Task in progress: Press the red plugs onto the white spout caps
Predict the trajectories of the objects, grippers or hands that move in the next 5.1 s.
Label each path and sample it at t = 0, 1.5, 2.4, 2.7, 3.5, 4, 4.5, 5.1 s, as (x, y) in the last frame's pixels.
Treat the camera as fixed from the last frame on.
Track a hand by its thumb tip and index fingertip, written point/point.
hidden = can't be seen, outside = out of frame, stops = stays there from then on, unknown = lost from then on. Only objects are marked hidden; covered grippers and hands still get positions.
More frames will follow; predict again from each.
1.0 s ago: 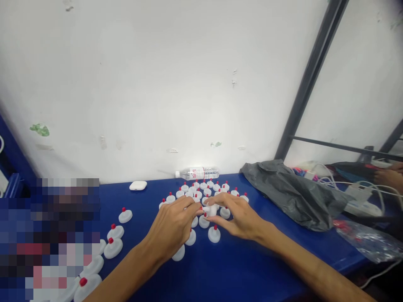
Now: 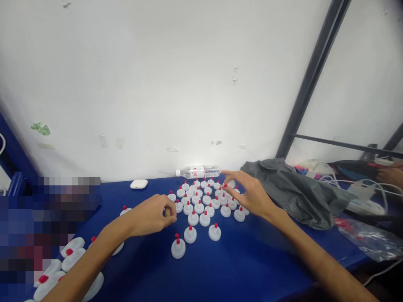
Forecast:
white spout cap with red plug: hidden hidden (197, 203) (195, 197) (193, 201) (187, 191) stops
left hand: (181, 220)/(171, 226) (178, 193)/(174, 191) (192, 199)/(192, 203) (192, 195)/(190, 202) (194, 204)/(189, 211) (185, 199)/(180, 201) (190, 204)/(184, 206) (189, 204)/(185, 208)

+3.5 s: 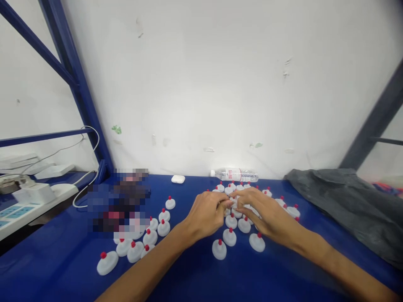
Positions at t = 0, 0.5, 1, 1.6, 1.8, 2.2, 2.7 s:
white spout cap with red plug: (235, 201) (228, 191) (227, 190) (227, 189) (227, 189) (225, 187) (224, 186)
left hand: (235, 205)/(229, 211) (225, 198)/(220, 199) (229, 204)/(223, 205) (229, 204)/(224, 207) (226, 201)/(224, 209) (228, 205)/(227, 212) (229, 207)/(227, 211)
right hand: (242, 208)/(235, 211) (242, 208)/(228, 200) (240, 209)/(226, 193) (241, 208)/(228, 191) (243, 205)/(229, 188) (242, 201)/(228, 185) (235, 193)/(223, 188)

